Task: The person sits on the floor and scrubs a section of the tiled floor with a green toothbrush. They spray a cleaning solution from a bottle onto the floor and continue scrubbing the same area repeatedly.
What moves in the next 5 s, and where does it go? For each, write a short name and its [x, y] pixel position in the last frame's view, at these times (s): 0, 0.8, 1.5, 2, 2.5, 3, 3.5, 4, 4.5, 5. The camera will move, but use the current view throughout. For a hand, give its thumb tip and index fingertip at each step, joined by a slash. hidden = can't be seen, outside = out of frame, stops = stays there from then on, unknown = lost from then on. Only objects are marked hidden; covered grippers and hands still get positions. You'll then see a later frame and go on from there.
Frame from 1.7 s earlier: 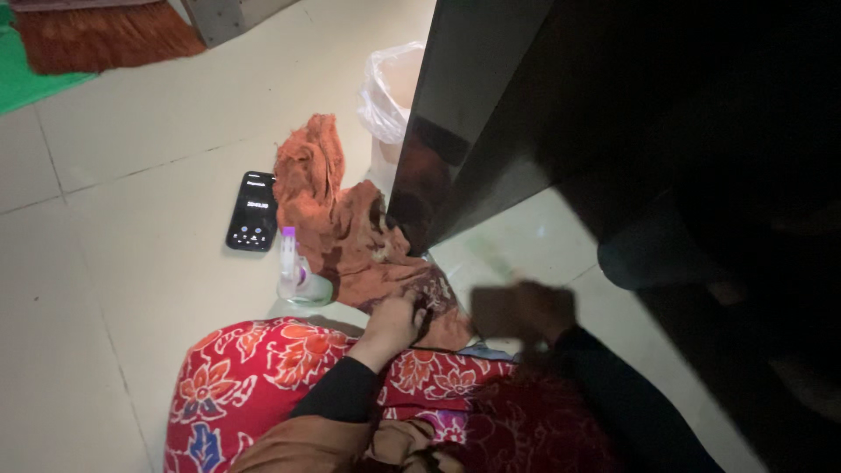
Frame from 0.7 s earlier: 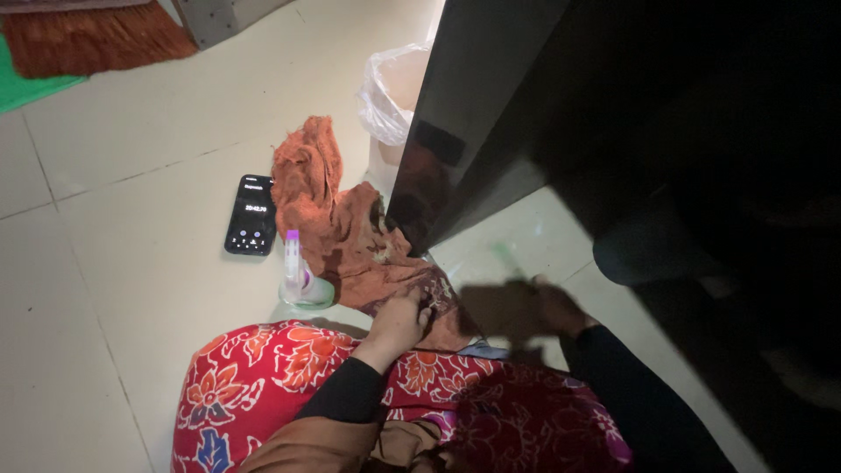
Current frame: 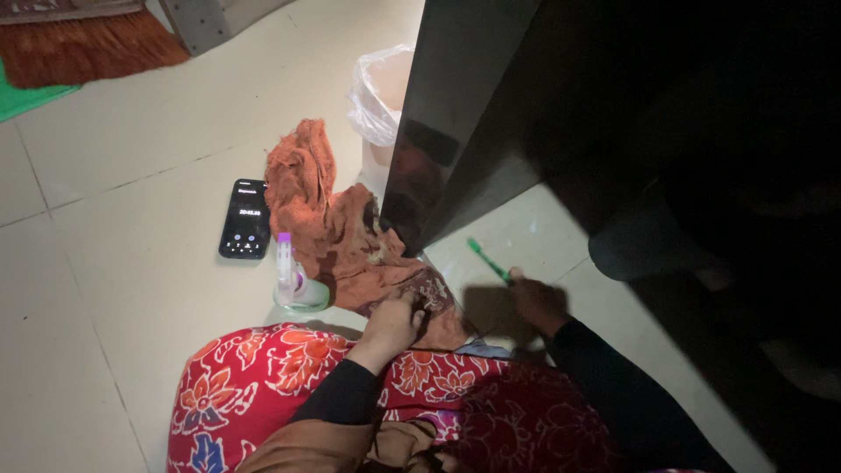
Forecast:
green toothbrush: [491, 263] [475, 286] [486, 285] [476, 269] [480, 287] [475, 285] [477, 287] [495, 286] [485, 281] [519, 271]
right hand: [508, 289]/[509, 283] [509, 303]/[512, 292] [527, 298]/[525, 289] [518, 283]/[520, 281] [517, 296]/[519, 295] [516, 298]/[517, 290] [530, 285]/[533, 283] [531, 305]/[529, 296] [524, 298]/[526, 292] [555, 300]/[556, 298]

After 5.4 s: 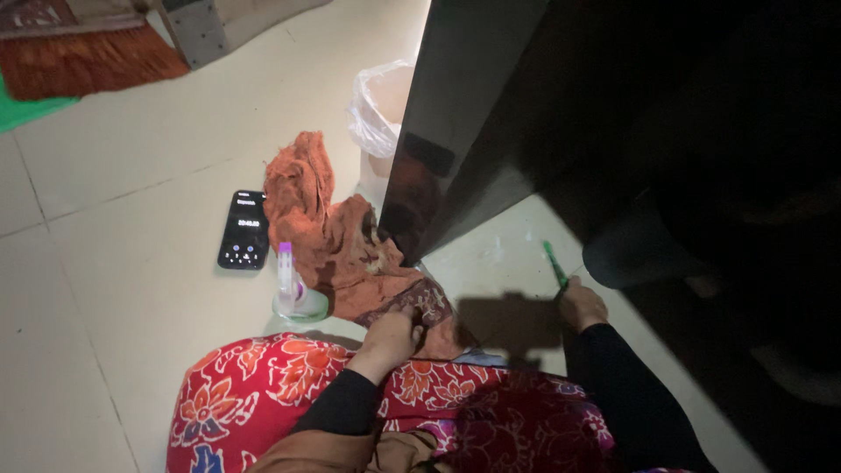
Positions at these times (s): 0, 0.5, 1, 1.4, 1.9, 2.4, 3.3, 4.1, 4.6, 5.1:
green toothbrush: [556, 265] [527, 263] [518, 276] [570, 271] [573, 267] [550, 264] [571, 264] [548, 263] [569, 255] [526, 248]
right hand: [555, 293]/[558, 295] [542, 288]/[541, 283] [550, 293]/[552, 299] [567, 292]/[570, 295] [570, 288]/[578, 285] [568, 288]/[572, 289] [570, 282]/[576, 284] [563, 284]/[568, 280] [565, 273]/[574, 271] [539, 274]/[543, 272]

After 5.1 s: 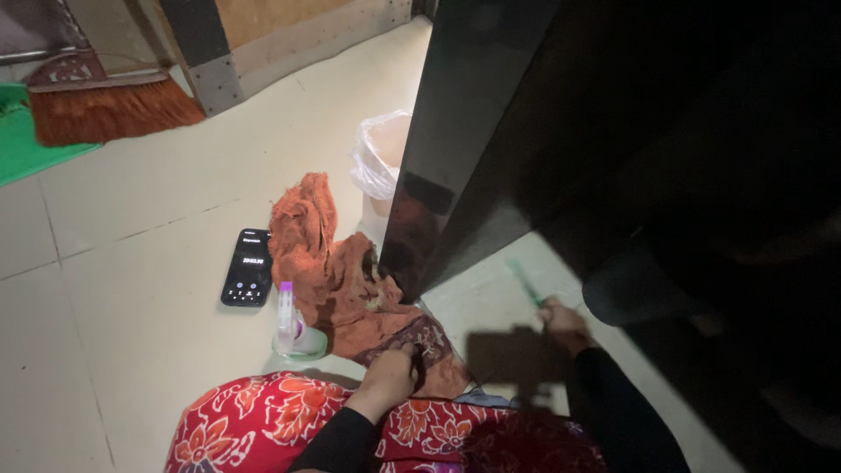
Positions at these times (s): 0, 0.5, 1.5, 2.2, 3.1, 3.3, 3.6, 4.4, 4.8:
green toothbrush: [528, 285] [533, 307] [549, 296] [534, 303] [492, 332] [504, 345] [524, 356] outside outside
left hand: [411, 367]/[413, 353] [414, 366]/[415, 351] [418, 367]/[420, 347] [418, 360]/[422, 342] [423, 357]/[422, 346] [422, 365]/[419, 353] [434, 395]/[428, 378] [435, 418]/[421, 393] [417, 412]/[391, 382]
right hand: [542, 311]/[546, 309] [551, 330]/[555, 326] [568, 322]/[573, 325] [538, 330]/[543, 330] [491, 363]/[486, 368] [506, 370]/[502, 380] [532, 379]/[511, 385] outside outside

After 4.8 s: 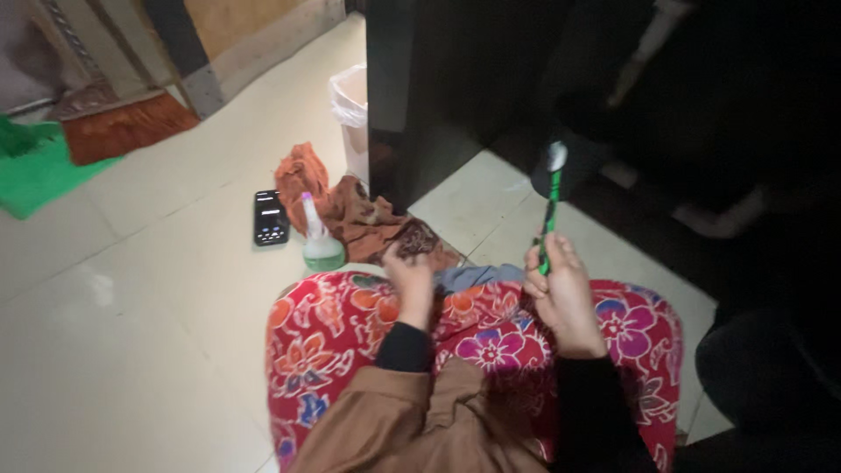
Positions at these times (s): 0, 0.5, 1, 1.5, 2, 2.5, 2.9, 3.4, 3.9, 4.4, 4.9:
green toothbrush: [551, 208] [476, 197] [487, 208] [463, 218] [521, 206] [528, 200] [466, 220] [478, 195] [467, 213] [463, 231] [461, 243]
left hand: [422, 252]/[400, 241] [430, 232]/[425, 225] [433, 235]/[430, 230] [434, 239]/[431, 233] [447, 233]/[440, 224] [445, 234]/[439, 226] [445, 235]/[440, 227] [443, 237]/[439, 229] [439, 239]/[436, 232] stops
right hand: [557, 235]/[542, 234] [495, 217]/[498, 207] [474, 235]/[475, 233] [482, 227]/[484, 237] [531, 213]/[534, 232] [535, 219]/[536, 219] [501, 226]/[502, 228] [491, 218]/[493, 222] [485, 238]/[488, 244] [489, 242]/[492, 249] [498, 243]/[501, 252]

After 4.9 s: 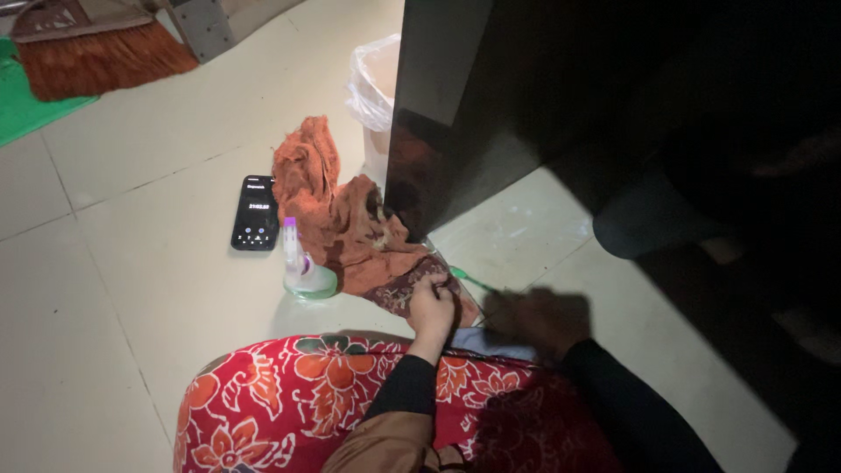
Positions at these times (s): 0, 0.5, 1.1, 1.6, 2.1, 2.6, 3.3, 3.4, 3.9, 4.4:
green toothbrush: [477, 282] [488, 281] [517, 272] [520, 276] [521, 278] [514, 277] [498, 283] [504, 280] [505, 264] [503, 257]
right hand: [521, 294]/[524, 304] [523, 298]/[526, 308] [534, 309]/[532, 302] [537, 307]/[540, 308] [539, 302]/[545, 313] [533, 300]/[536, 310] [538, 292]/[538, 300] [539, 296]/[539, 300] [535, 290]/[538, 283] [540, 282]/[538, 278]

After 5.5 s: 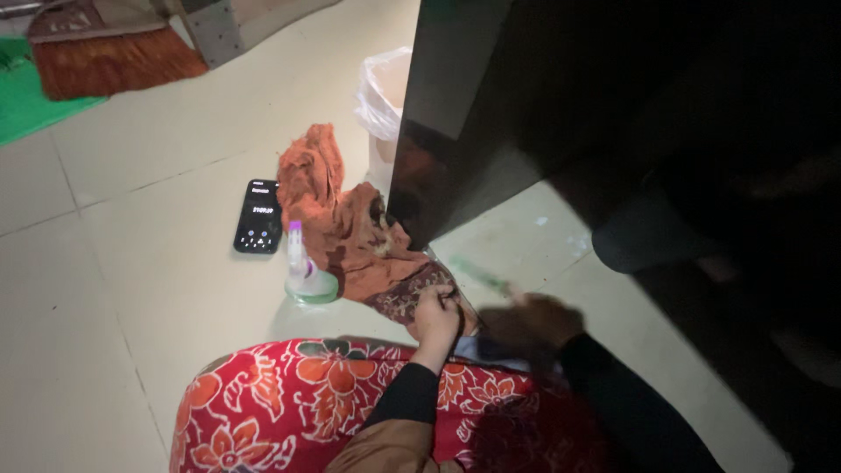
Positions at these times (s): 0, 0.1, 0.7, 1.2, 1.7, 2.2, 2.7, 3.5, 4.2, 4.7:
green toothbrush: [481, 275] [522, 264] [531, 264] [549, 270] [557, 247] [490, 249] [499, 261] [496, 288] [559, 308] [537, 295]
spray bottle with purple nozzle: [307, 271] [307, 271] [307, 271] [307, 271] [307, 271] [307, 271] [307, 271] [307, 271] [324, 242] [321, 235]
left hand: [446, 298]/[447, 290] [445, 300]/[446, 291] [444, 299]/[443, 290] [445, 298]/[445, 288] [450, 301]/[450, 290] [450, 300]/[450, 290] [449, 300]/[448, 291] [359, 278]/[309, 305] [350, 248]/[316, 235] [336, 236]/[321, 227]
right hand: [524, 300]/[521, 285] [534, 298]/[534, 289] [538, 295]/[542, 299] [558, 293]/[558, 300] [552, 271]/[556, 265] [513, 271]/[514, 263] [502, 301]/[503, 293] [511, 309]/[515, 304] [552, 338]/[538, 336] [535, 329]/[520, 335]

